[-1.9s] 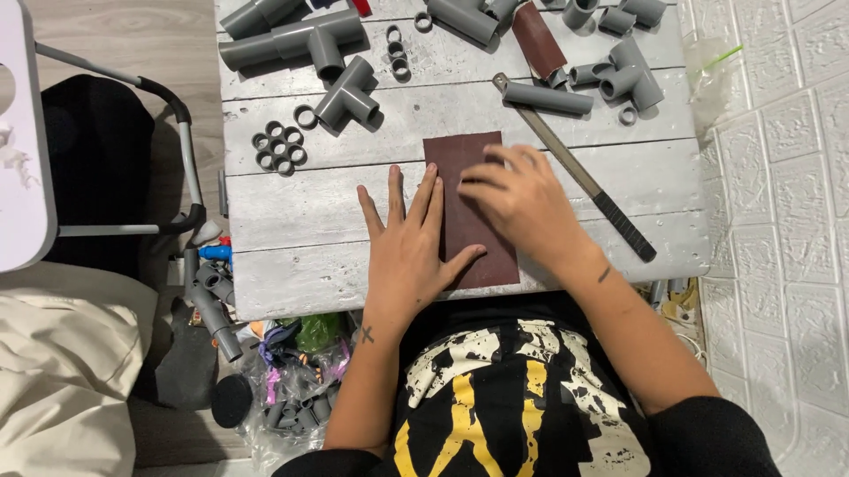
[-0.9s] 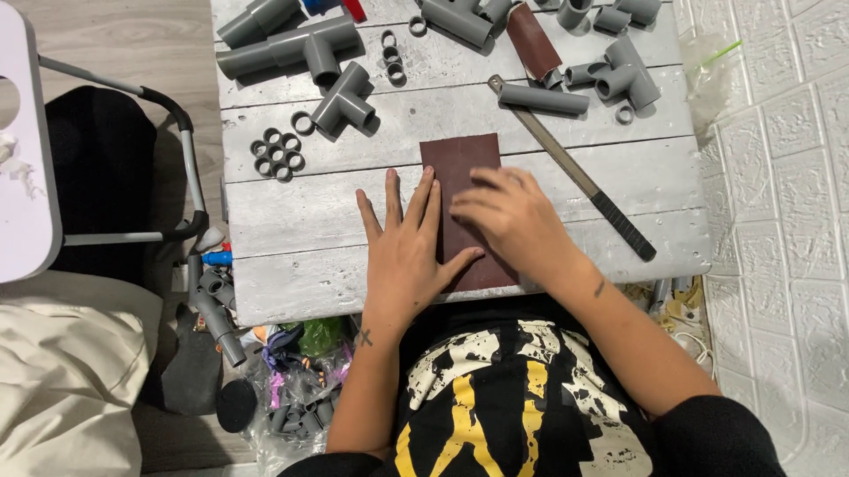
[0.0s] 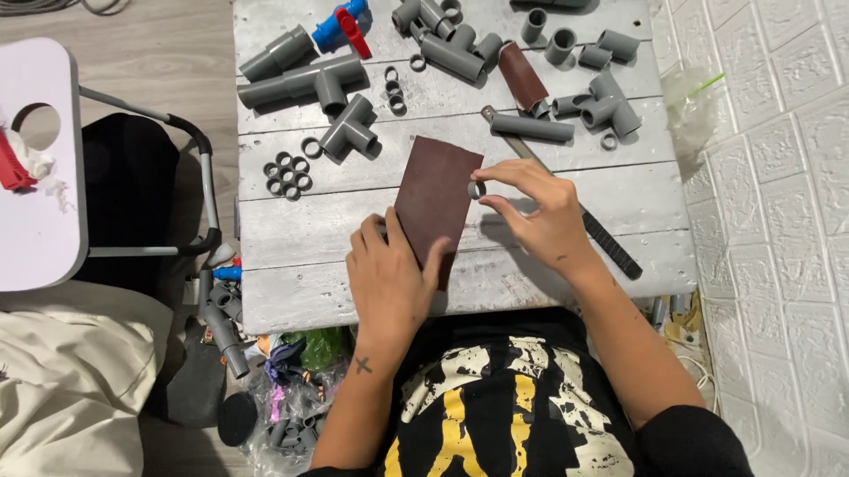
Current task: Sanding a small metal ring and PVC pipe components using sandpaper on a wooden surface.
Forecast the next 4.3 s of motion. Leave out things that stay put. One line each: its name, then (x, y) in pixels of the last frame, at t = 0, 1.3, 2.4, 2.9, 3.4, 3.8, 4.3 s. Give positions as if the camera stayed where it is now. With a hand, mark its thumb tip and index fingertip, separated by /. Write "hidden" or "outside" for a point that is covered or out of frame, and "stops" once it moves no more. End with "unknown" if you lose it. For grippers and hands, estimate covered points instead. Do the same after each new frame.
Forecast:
flat maroon sandpaper sheet: (432, 209) (437, 77) (448, 75) stops
small gray ring: (476, 189) (462, 90) (449, 91) (455, 86) (466, 81) (457, 86) (458, 87)
left hand: (448, 241)/(391, 209) (419, 90)/(429, 69) (419, 129)/(413, 143) (424, 133)/(420, 147) (417, 129)/(416, 136) stops
right hand: (479, 195)/(475, 177) (455, 95)/(459, 77) (447, 102)/(447, 84) (455, 98)/(454, 79) (464, 93)/(466, 84) (455, 98)/(455, 75) (463, 92)/(456, 81)

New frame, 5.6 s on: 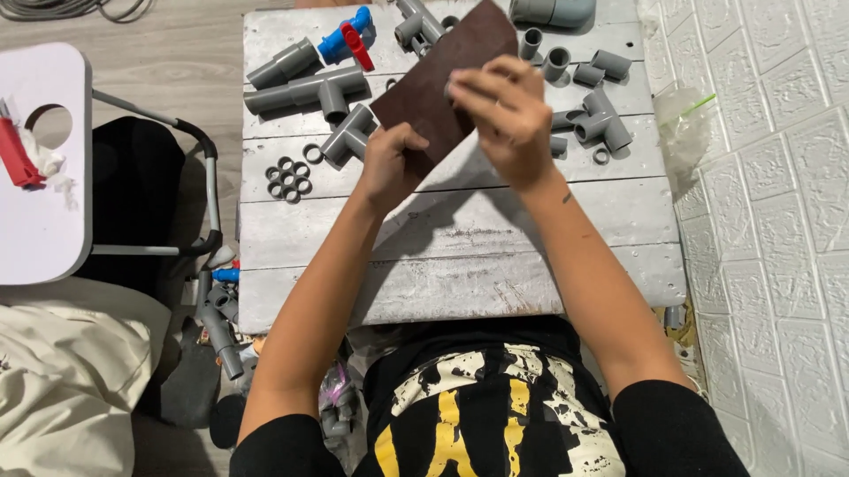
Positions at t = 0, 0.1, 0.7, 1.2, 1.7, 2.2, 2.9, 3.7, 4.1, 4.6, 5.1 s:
flat maroon sandpaper sheet: (444, 85) (438, 81) (447, 87) (441, 99) (397, 146) (424, 203) (440, 214) (425, 232) stops
small gray ring: (452, 91) (461, 90) (452, 88) (464, 87) (530, 125) (501, 208) (451, 239) (442, 240) stops
left hand: (418, 141)/(415, 144) (413, 139)/(410, 145) (418, 144)/(409, 154) (416, 147)/(409, 150) (382, 181)/(343, 106) (417, 259)/(399, 225) (444, 266)/(432, 226) (349, 227)/(410, 179) (470, 221)/(553, 202) (636, 347)/(672, 252) (636, 339)/(652, 220)
right hand: (460, 94)/(447, 90) (474, 90)/(455, 88) (459, 90)/(446, 87) (469, 95)/(456, 88) (532, 130)/(527, 120) (499, 212)/(497, 204) (454, 241)/(452, 238) (459, 251)/(429, 220) (485, 290)/(478, 235) (721, 277)/(607, 199) (602, 335)/(563, 252)

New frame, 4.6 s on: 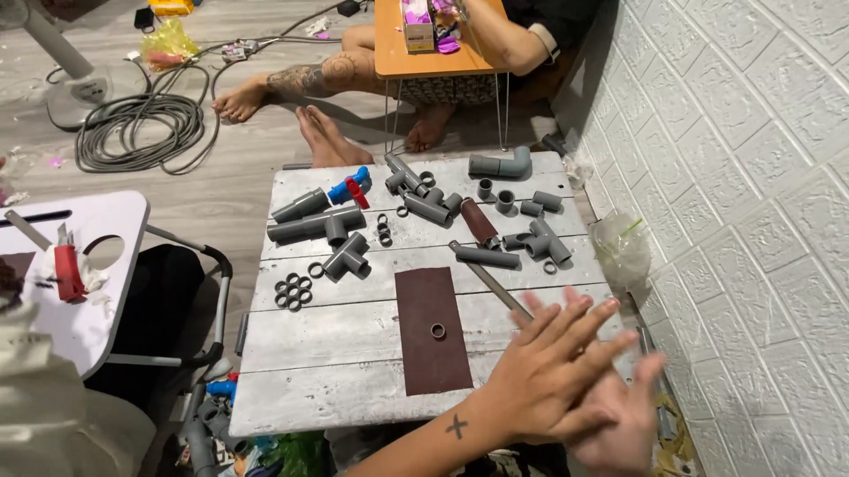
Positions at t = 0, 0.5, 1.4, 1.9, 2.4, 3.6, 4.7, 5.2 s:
flat maroon sandpaper sheet: (432, 329) (432, 329) (432, 329) (441, 308) (433, 301) (421, 292) stops
small gray ring: (438, 331) (438, 331) (438, 331) (451, 319) hidden (438, 281) hidden (432, 286)
left hand: (609, 412)/(629, 333) (597, 394)/(601, 303) (387, 288)/(389, 234) (441, 349)/(422, 308) (442, 345)/(420, 306) (437, 335)/(414, 293) (369, 301)/(396, 242) (367, 304)/(412, 253)
right hand: (673, 356)/(574, 290) (590, 415)/(550, 339) (436, 414)/(415, 366) (453, 325)/(451, 321) (464, 314)/(455, 307) (441, 281)/(442, 280) (412, 371)/(415, 315) (408, 363)/(412, 307)

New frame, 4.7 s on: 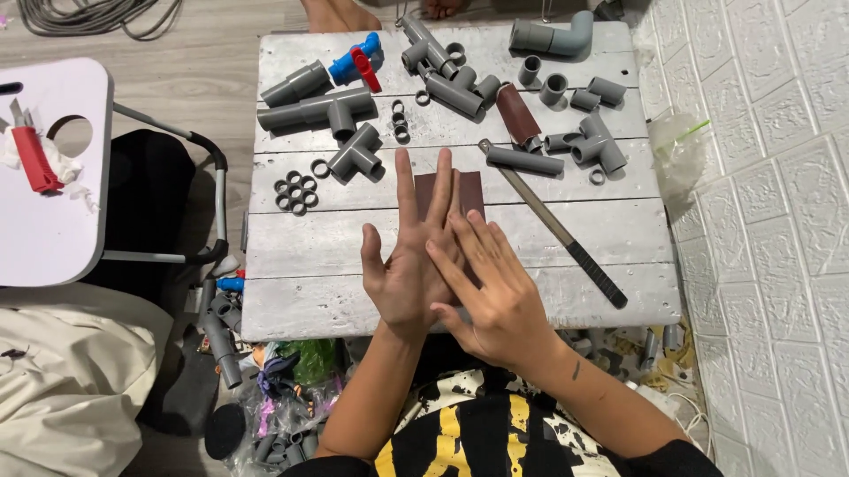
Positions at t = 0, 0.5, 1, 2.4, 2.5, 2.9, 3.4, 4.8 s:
flat maroon sandpaper sheet: (454, 212) (454, 212) (454, 212) (454, 212) (454, 212) (444, 238) (445, 233) (443, 217)
left hand: (376, 231)/(406, 153) (373, 232)/(426, 167) (427, 253)/(454, 181) (428, 148)/(433, 104) (417, 181)/(430, 138) (468, 277)/(427, 208) (470, 272)/(424, 200) (194, 187)/(146, 141)
right hand: (427, 305)/(430, 243) (424, 299)/(427, 236) (435, 270)/(430, 268) (457, 146)/(458, 128) (461, 198)/(448, 181) (451, 211)/(461, 210) (460, 224)/(463, 209) (630, 189)/(637, 156)

